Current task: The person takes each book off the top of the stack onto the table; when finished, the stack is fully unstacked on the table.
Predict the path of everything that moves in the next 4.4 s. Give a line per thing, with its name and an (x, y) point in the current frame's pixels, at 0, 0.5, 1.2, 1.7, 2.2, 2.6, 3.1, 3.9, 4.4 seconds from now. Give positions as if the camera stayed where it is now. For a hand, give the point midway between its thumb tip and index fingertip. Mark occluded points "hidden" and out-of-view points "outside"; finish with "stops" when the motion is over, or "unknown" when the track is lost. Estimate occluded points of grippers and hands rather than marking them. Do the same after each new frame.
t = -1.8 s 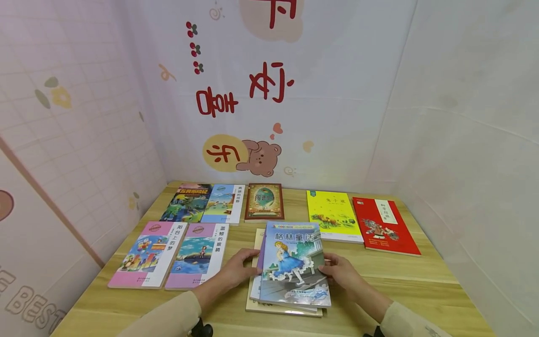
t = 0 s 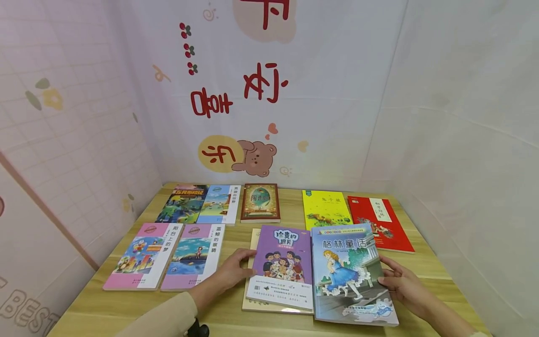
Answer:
blue Grimm's fairy tales book: (350, 271) (362, 282) (352, 283) stops
purple book with cartoon family: (282, 265) (282, 265) (282, 265) (282, 265) (282, 265) (283, 265) (286, 263) (293, 262) (317, 261)
right hand: (380, 270) (392, 281) (373, 267) (328, 262) (315, 264) (314, 265) (315, 261) (319, 258) (344, 256)

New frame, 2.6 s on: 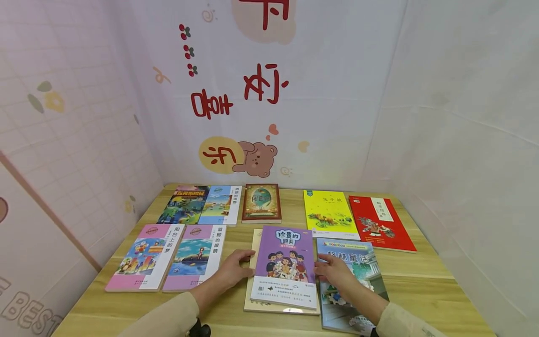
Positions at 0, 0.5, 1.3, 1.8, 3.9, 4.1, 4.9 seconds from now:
purple book with cartoon family: (285, 265) (287, 263) (294, 262) (318, 261) hidden (420, 292) (420, 292)
right hand: (316, 265) (316, 261) (321, 259) (346, 256) unknown

